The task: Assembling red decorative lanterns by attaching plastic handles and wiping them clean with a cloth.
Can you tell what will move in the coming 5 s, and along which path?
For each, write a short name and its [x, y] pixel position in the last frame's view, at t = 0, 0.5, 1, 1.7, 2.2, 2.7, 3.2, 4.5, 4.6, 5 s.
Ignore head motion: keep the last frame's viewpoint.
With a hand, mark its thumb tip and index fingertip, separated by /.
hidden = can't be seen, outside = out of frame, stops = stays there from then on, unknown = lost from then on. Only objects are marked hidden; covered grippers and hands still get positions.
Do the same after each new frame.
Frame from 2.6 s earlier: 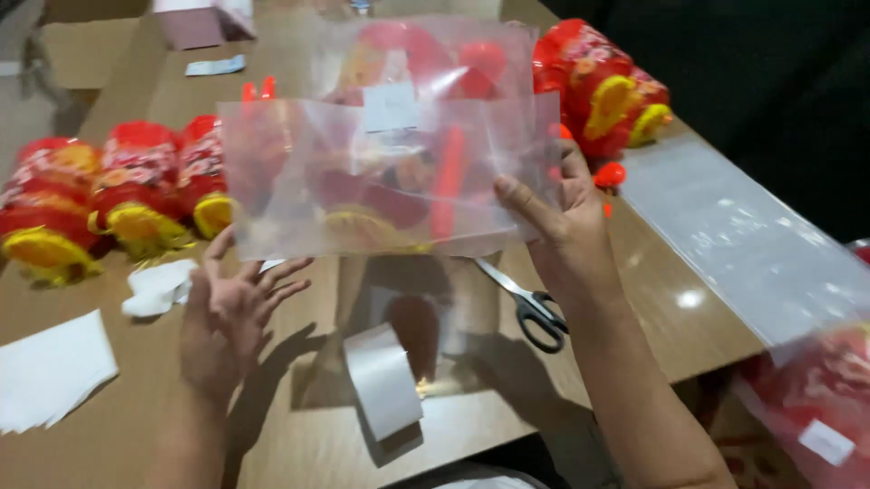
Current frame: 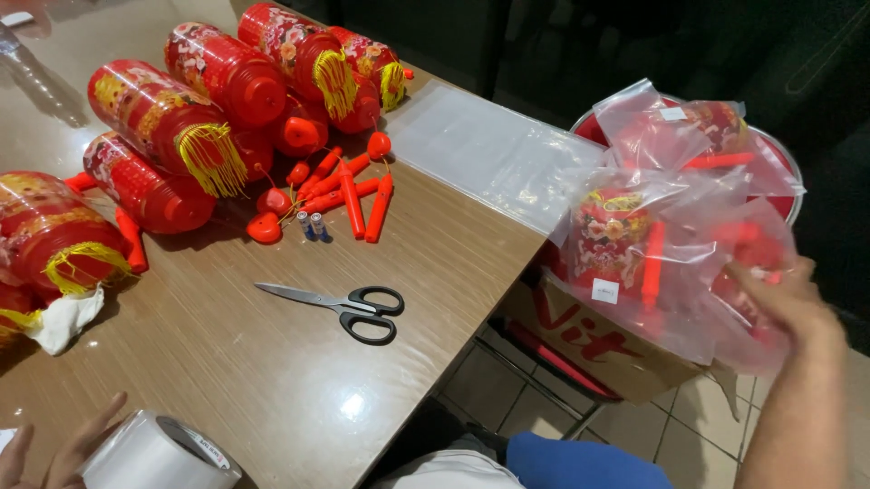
red lantern packed in a clear bag: [734, 278] [738, 299] [755, 270] [750, 279] [752, 284] [724, 285] hidden hidden hidden hidden
empty clear plastic bag: [489, 156] [489, 156] [489, 156] [489, 156] [489, 156] [489, 156] [489, 156] [492, 151] [452, 131] [366, 6]

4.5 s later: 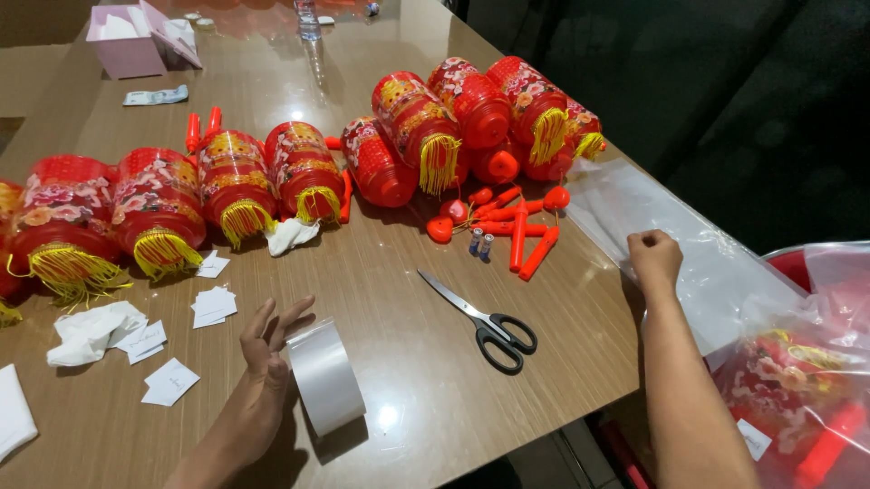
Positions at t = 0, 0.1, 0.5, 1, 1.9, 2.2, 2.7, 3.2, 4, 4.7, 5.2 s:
empty clear plastic bag: [666, 244] [632, 212] [649, 96] [363, 210] [283, 391] [270, 424] [281, 423] [292, 393] [336, 387] stops
roll of clear tape: [325, 376] [325, 376] [324, 381] [315, 386] [90, 384] [83, 375] [82, 366] [96, 354] [269, 339] [57, 486] [76, 485]
left hand: [265, 389]/[261, 304] [265, 385]/[262, 303] [342, 405]/[284, 302] [329, 429]/[280, 304] outside outside outside outside [279, 384]/[188, 288] outside/[15, 392] [185, 465]/[126, 356]
right hand: [634, 238]/[634, 238] [647, 231]/[648, 229] [665, 171]/[676, 166] [389, 302]/[382, 305] outside/[286, 442] [317, 390]/[322, 347] [321, 387]/[316, 349] [311, 337]/[313, 282] [328, 324]/[314, 275] [366, 334]/[354, 284] [383, 302]/[383, 266]

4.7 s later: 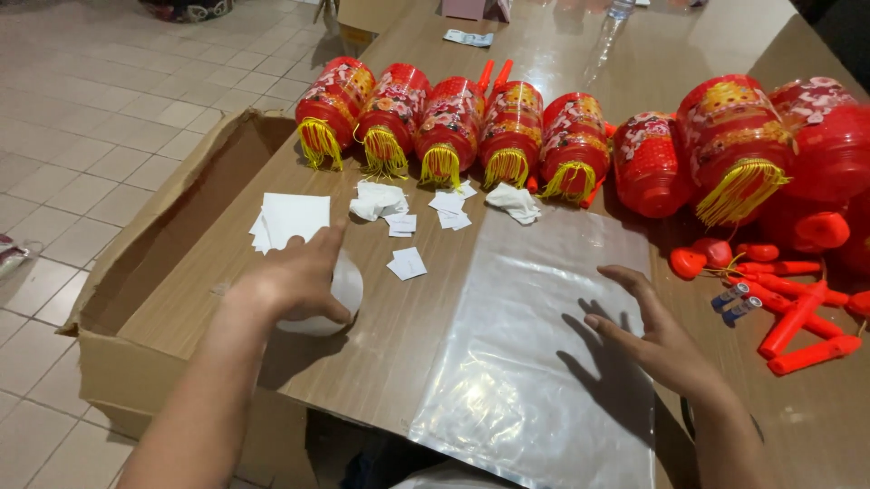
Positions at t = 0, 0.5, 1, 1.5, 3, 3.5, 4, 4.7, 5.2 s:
empty clear plastic bag: [544, 346] [544, 346] [559, 338] [574, 314] stops
red lantern with yellow tassel: [734, 139] [734, 139] [734, 139] [734, 139] [734, 139] [734, 139] [737, 131] outside outside
red plastic handle tube: hidden hidden hidden hidden hidden hidden hidden [678, 63] [597, 78]
left hand: [350, 327]/[345, 219] [411, 332]/[409, 232] [531, 349]/[532, 289] [540, 348]/[530, 295] [535, 320]/[535, 303] [540, 336]/[540, 317] [541, 337]/[542, 315] [535, 333]/[538, 312] [523, 287]/[522, 248]
right hand: [591, 322]/[596, 271] [617, 302]/[631, 269] [661, 276]/[673, 265] [628, 286]/[634, 275] [582, 315]/[578, 309] [725, 182]/[786, 156] [705, 161]/[794, 121] [754, 19]/outside [844, 67]/outside

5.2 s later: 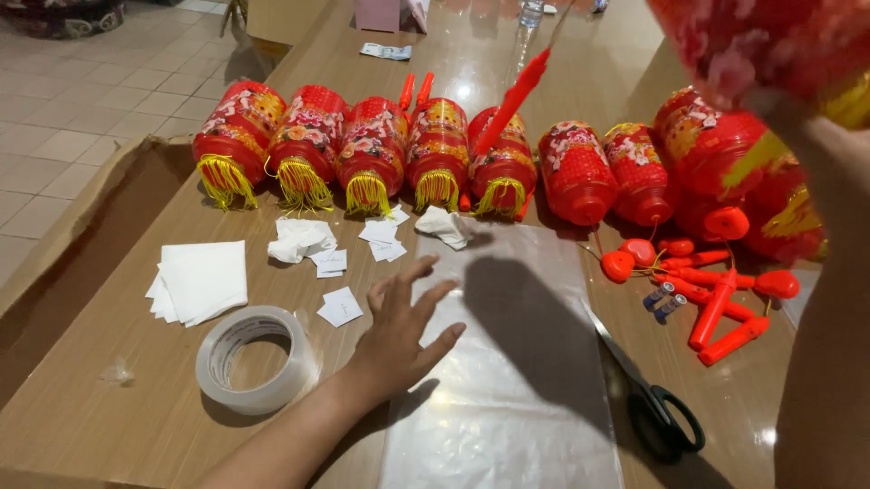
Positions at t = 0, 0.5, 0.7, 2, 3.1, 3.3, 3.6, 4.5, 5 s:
red lantern with yellow tassel: [768, 48] [687, 216] [615, 221] [572, 264] stops
red plastic handle tube: [508, 106] [411, 289] [414, 291] [474, 345] [472, 347] [478, 345] [473, 351] [471, 352] [467, 355]
left hand: [461, 329]/[456, 286] [437, 297]/[416, 258] [437, 303]/[425, 274] [483, 366]/[478, 335] [486, 351]/[489, 345] [497, 370]/[489, 335] [489, 364]/[481, 344] [486, 367]/[485, 330] [484, 370]/[478, 341]
right hand: [734, 94]/[787, 34] [725, 352]/[809, 184] [639, 313]/[710, 205] [488, 324]/[489, 331] [493, 337]/[499, 338] [494, 335]/[503, 338] [491, 337]/[502, 343] [484, 341]/[487, 340] [481, 344]/[484, 341]

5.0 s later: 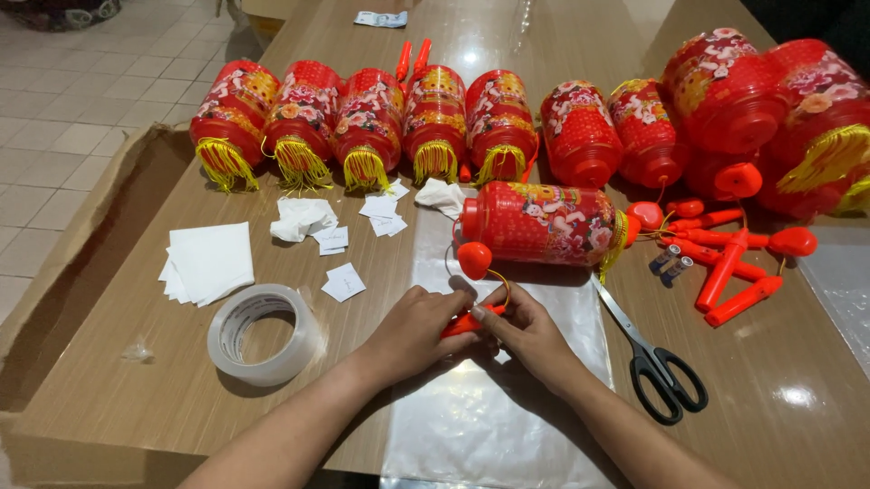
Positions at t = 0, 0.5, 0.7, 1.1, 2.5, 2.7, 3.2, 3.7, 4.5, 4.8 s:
red plastic handle tube: [461, 323] [459, 323] [461, 322] [460, 321] [464, 306] [464, 301] [457, 288] [454, 245] [476, 300] [485, 309]
left hand: [477, 338]/[472, 309] [479, 331]/[469, 307] [482, 339]/[473, 307] [478, 336]/[471, 311] [473, 318]/[467, 301] [473, 312]/[473, 291] [470, 284]/[476, 279] [469, 248]/[461, 234] [492, 291]/[492, 281] [496, 301]/[495, 283]
right hand: [474, 313]/[478, 310] [475, 310]/[478, 306] [477, 308]/[478, 305] [477, 307]/[481, 307] [478, 313]/[477, 291] [476, 298]/[476, 278] [477, 295]/[484, 277] [496, 269]/[506, 256] [699, 214]/[709, 213] [702, 227]/[707, 224]

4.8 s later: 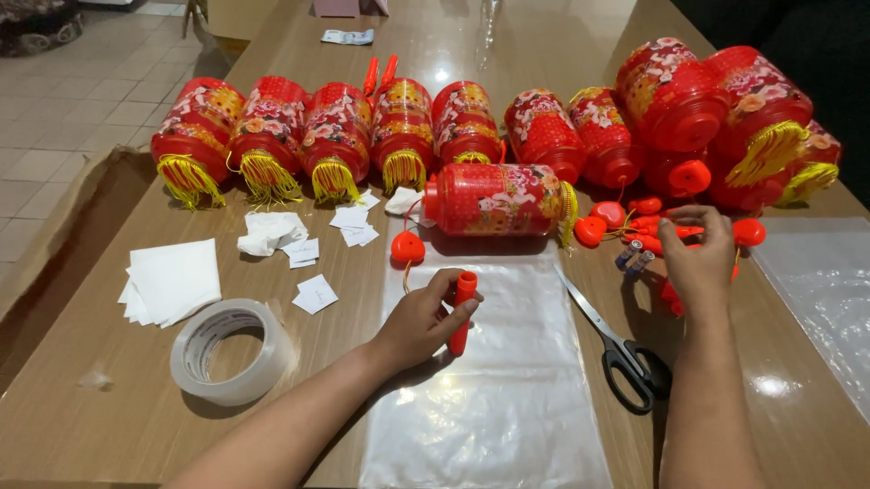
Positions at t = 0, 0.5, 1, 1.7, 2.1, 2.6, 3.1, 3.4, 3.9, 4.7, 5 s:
red lantern with yellow tassel: [499, 200] [499, 200] [499, 200] [499, 200] [499, 200] [499, 200] [499, 200] [499, 200] [499, 200] [519, 227] [515, 227]
red plastic handle tube: [462, 312] [464, 315] [463, 317] [470, 312] [480, 323] [480, 323] [413, 258] [408, 257] [433, 270] [465, 293] [460, 297]
pair of blue batteries: [633, 259] [630, 255] [534, 282] [540, 281] [527, 289] [502, 309] [413, 230] [407, 227] [441, 249] hidden hidden
left hand: [472, 304]/[471, 286] [475, 308]/[471, 289] [479, 321]/[472, 292] [484, 323]/[479, 293] [494, 334]/[489, 304] [492, 336]/[491, 304] [424, 258]/[415, 244] [415, 253]/[410, 241] [447, 276]/[436, 260] [466, 299]/[474, 277] [459, 302]/[470, 283]
right hand: [663, 222]/[667, 219] [619, 248]/[629, 245] [527, 273]/[528, 256] [525, 270]/[531, 238] [515, 273]/[528, 256] [510, 280]/[513, 257] [460, 316]/[461, 281] [431, 344]/[415, 318] [509, 269]/[529, 232] [497, 304]/[485, 272] [489, 309]/[475, 280]

